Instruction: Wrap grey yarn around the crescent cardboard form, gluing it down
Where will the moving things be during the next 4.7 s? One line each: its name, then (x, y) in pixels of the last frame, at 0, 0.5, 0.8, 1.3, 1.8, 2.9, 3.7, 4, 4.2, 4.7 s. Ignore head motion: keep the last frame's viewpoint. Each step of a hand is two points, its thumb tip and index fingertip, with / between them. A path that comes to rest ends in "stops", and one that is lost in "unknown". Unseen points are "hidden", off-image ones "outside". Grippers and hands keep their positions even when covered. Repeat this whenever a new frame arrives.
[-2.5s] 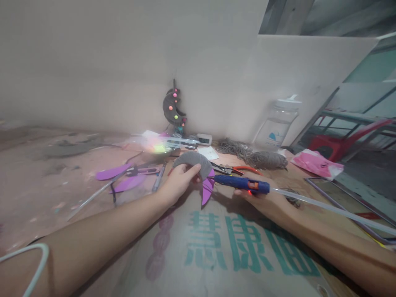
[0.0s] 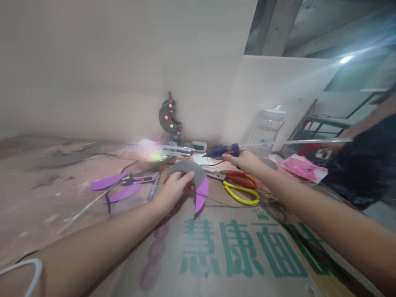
blue hot glue gun: (225, 151) (215, 152) (216, 153) (218, 163) (217, 164) (219, 152) (214, 153) stops
right hand: (223, 156)/(224, 158) (216, 158)/(218, 158) (222, 164)/(222, 160) (225, 174)/(228, 178) (228, 164)/(220, 160) (225, 157)/(221, 158) (219, 160)/(220, 158) (218, 161)/(220, 157) (220, 160)/(222, 156) (211, 200)/(215, 194)

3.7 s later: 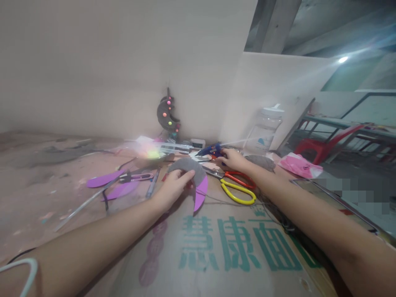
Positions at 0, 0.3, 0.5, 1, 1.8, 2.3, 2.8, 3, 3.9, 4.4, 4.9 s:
purple crescent form wrapped in grey yarn: (197, 169) (197, 169) (197, 169) (197, 170) (196, 170) (197, 171) (200, 175) (201, 176) (204, 178) stops
left hand: (195, 170)/(192, 181) (196, 170)/(192, 181) (195, 170)/(192, 181) (196, 170)/(193, 180) (194, 169)/(192, 180) (195, 172)/(193, 182) (201, 177)/(196, 188) (202, 178)/(197, 189) (203, 179)/(197, 190) (203, 178)/(197, 189) (207, 181)/(200, 192)
right hand: (218, 158)/(219, 156) (216, 158)/(219, 155) (218, 158)/(220, 154) (210, 197)/(213, 191) (211, 189)/(209, 179) (215, 185)/(214, 186) (215, 182)/(216, 185) (216, 182)/(216, 185) (217, 182)/(214, 182) (222, 174)/(215, 172) (212, 185)/(216, 194)

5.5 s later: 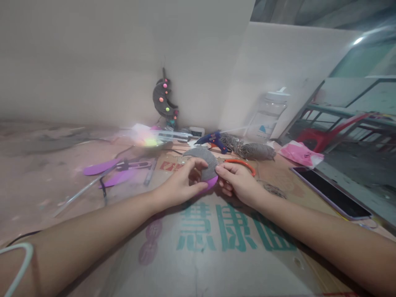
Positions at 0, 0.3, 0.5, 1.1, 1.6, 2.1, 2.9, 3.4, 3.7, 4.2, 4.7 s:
left hand: (208, 184)/(206, 170) (210, 186)/(207, 171) (206, 177)/(206, 170) (199, 162)/(197, 173) (204, 168)/(196, 178) (205, 170)/(195, 181) (207, 174)/(193, 184) (203, 168)/(192, 178) stops
right hand: (215, 167)/(221, 180) (214, 167)/(221, 181) (213, 169)/(221, 182) (216, 166)/(221, 179) (211, 170)/(216, 181) (210, 172)/(213, 178) (208, 180)/(207, 179) (223, 160)/(221, 165) (212, 173)/(211, 163) (206, 181)/(204, 174) (207, 179)/(209, 181)

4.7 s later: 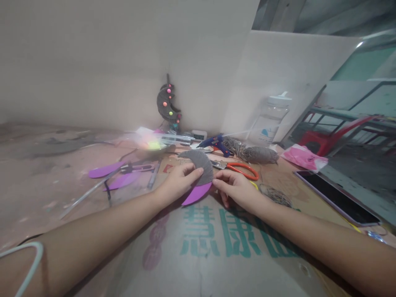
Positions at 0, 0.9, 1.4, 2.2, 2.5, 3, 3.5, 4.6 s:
left hand: (205, 169)/(195, 179) (205, 169)/(193, 179) (205, 169)/(193, 179) (205, 170)/(197, 180) (204, 168)/(197, 180) (203, 173)/(199, 163) (204, 182)/(206, 172) (204, 183)/(206, 173)

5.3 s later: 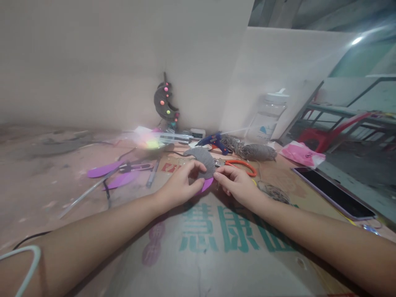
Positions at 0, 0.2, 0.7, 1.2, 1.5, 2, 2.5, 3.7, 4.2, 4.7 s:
purple crescent form wrapped in grey yarn: (209, 164) (209, 163) (211, 165) (207, 162) (208, 162) (208, 162) (203, 161) (187, 157) (186, 149) (177, 122)
loose tangle of grey yarn: (274, 192) (274, 192) (274, 192) (274, 192) (274, 192) (274, 192) (274, 192) (274, 197) (276, 192) (272, 178)
left hand: (202, 180)/(205, 172) (202, 179)/(204, 172) (204, 182)/(206, 175) (200, 180)/(203, 170) (201, 180)/(205, 171) (201, 172)/(204, 170) (201, 169)/(196, 168) (190, 155)/(191, 159) (183, 148)/(187, 153) (168, 122)/(171, 133)
right hand: (213, 174)/(214, 179) (214, 174)/(213, 180) (209, 182)/(212, 184) (213, 175)/(210, 179) (212, 176)/(212, 179) (213, 173)/(213, 179) (210, 179)/(213, 184) (262, 178)/(258, 177) (267, 178)/(274, 178) (288, 159)/(280, 155)

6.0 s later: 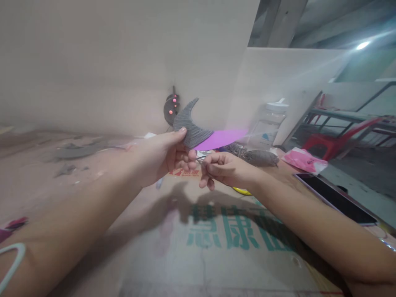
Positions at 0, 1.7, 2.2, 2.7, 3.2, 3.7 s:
purple crescent form wrapped in grey yarn: (194, 134) hidden (175, 121) (202, 172) (214, 184) (169, 138)
loose tangle of grey yarn: hidden (269, 141) (269, 157) (271, 179) (248, 173) (189, 169)
right hand: (207, 166)/(205, 174) (323, 167)/(330, 169) unknown

